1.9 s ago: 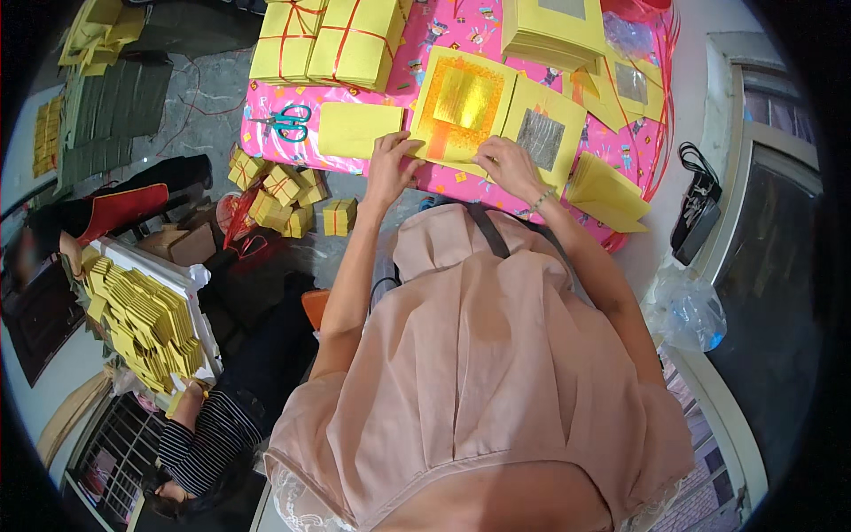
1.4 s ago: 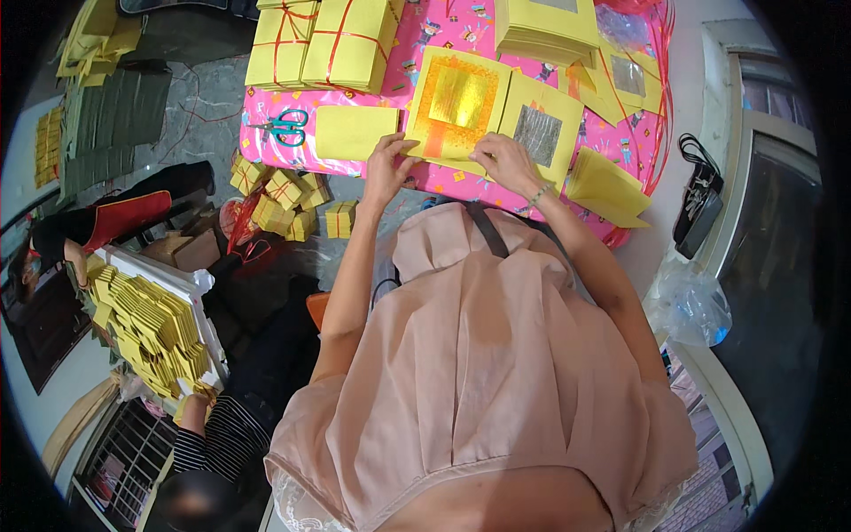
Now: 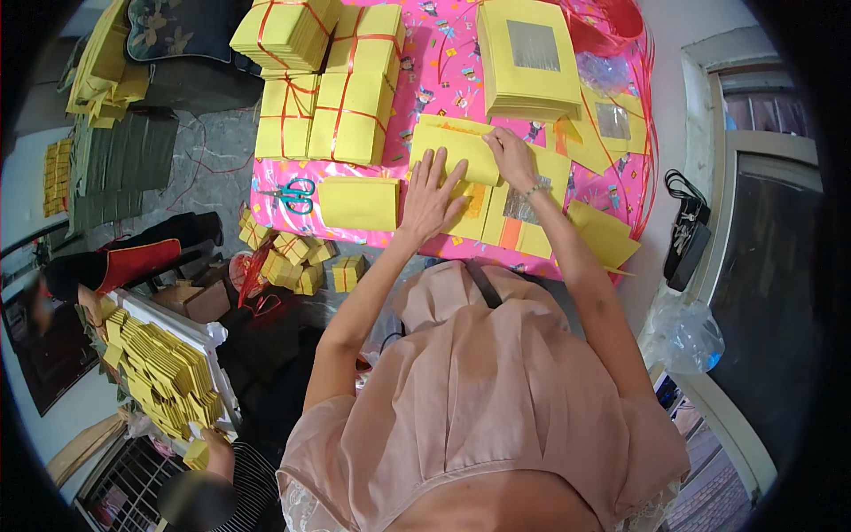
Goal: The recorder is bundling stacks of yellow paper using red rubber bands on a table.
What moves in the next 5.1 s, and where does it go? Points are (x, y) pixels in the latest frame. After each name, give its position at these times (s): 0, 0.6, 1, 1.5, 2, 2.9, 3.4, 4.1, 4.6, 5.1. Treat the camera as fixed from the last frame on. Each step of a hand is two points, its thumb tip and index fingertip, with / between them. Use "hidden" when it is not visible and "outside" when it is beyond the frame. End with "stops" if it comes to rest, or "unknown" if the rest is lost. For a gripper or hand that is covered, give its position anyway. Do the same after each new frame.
yellow paper sheets with gold foil: (455, 150) (456, 147) (455, 148) (457, 147) (458, 146) (457, 149) (459, 145) (423, 196) (359, 202) (364, 199)
right hand: (485, 136)/(492, 139) (483, 132)/(491, 127) (483, 133)/(493, 128) (485, 132)/(496, 125) (467, 175)/(476, 171) (464, 177)/(473, 175) (465, 178)/(473, 171) (474, 205)/(474, 188) (477, 215)/(474, 206) (475, 223)/(474, 209)

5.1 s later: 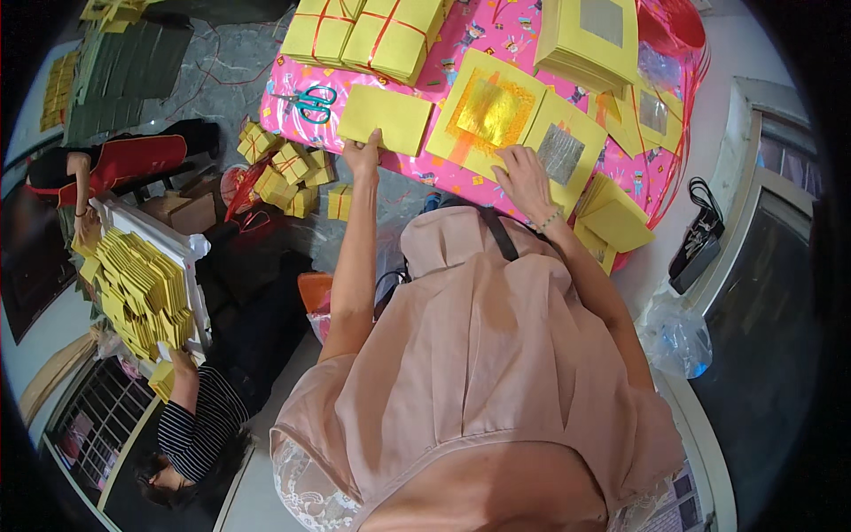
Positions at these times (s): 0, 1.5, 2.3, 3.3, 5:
yellow paper sheets with gold foil: (488, 113) (500, 111) (507, 110) (519, 76) (526, 75)
left hand: (377, 129)/(368, 125) (441, 156)/(444, 141) (451, 149)/(451, 138) (500, 130)/(506, 93) (500, 137)/(503, 94)
right hand: (499, 168)/(502, 153) (493, 163)/(499, 165) (493, 167)/(499, 159) (517, 96)/(525, 108) (499, 122)/(509, 122)

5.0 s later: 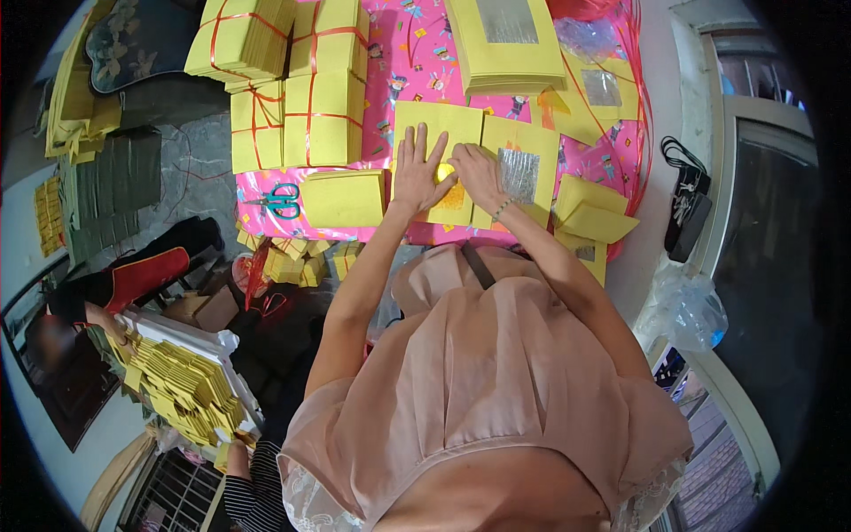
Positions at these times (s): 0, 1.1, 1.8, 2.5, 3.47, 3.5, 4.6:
yellow paper sheets with gold foil: (439, 133) (438, 127) (434, 120) (347, 193) (346, 191) (351, 187) (344, 195)
left hand: (458, 175)/(445, 133) (436, 160)/(428, 161) (432, 142)/(421, 144) (345, 214)/(341, 211) (345, 207)/(329, 217) (346, 206)/(329, 217) (412, 209)/(414, 200)
right hand: (451, 161)/(460, 158) (451, 160)/(457, 140) (457, 165)/(460, 146) (471, 194)/(466, 175) (460, 220)/(460, 201) stops

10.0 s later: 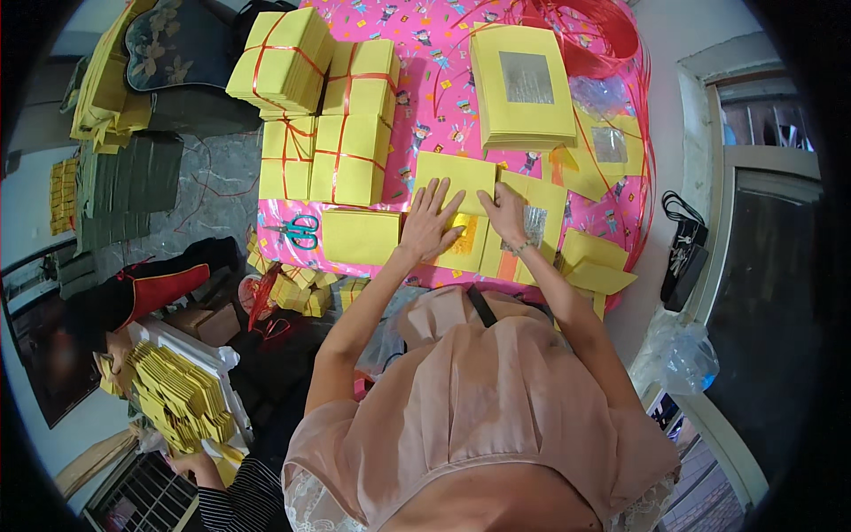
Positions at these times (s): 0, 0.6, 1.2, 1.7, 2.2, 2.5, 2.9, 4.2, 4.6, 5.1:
yellow paper sheets with gold foil: (455, 185) (455, 184) (453, 184) (454, 183) (456, 183) (456, 182) (455, 180) (373, 240) (365, 229) (366, 229)
right hand: (479, 195)/(491, 199) (478, 192)/(490, 198) (475, 188)/(491, 197) (484, 191)/(496, 189) (467, 212)/(473, 210) (467, 210)/(473, 207) (466, 212)/(471, 200) (405, 245)/(419, 221) (423, 232)/(427, 215) (464, 266)/(464, 248)

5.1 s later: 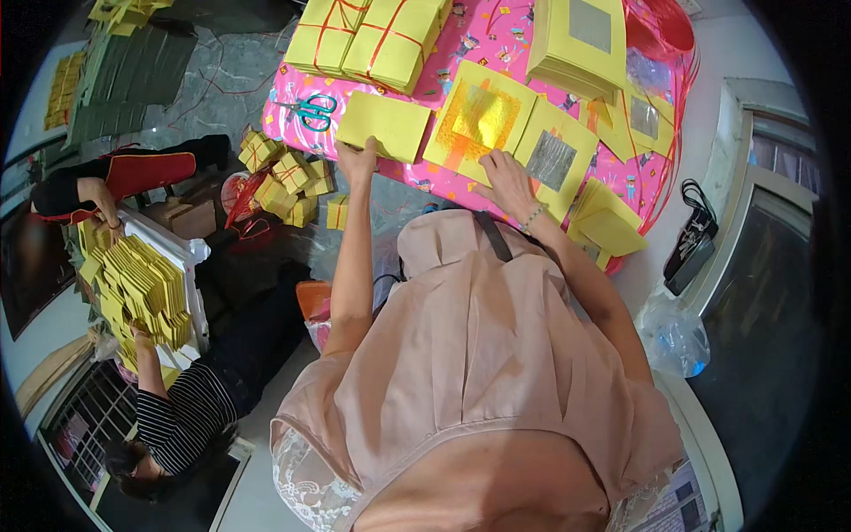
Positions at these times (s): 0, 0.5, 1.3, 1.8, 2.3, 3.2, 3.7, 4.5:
yellow paper sheets with gold foil: (481, 120) (482, 120) (485, 119) (485, 119) (488, 112) (494, 98) stops
left hand: (373, 138)/(346, 136) (405, 145)/(394, 121) (441, 160)/(448, 149) (444, 162)/(450, 148) (449, 147)/(445, 145) (488, 145)/(498, 107) (488, 139)/(496, 100) (494, 144)/(494, 101)
right hand: (479, 185)/(485, 165) (485, 177)/(491, 176) (485, 166)/(489, 165) (485, 164)/(490, 163) (488, 167)/(490, 139) (504, 105)/(512, 102) (506, 101)/(513, 104) (504, 100)/(514, 111)

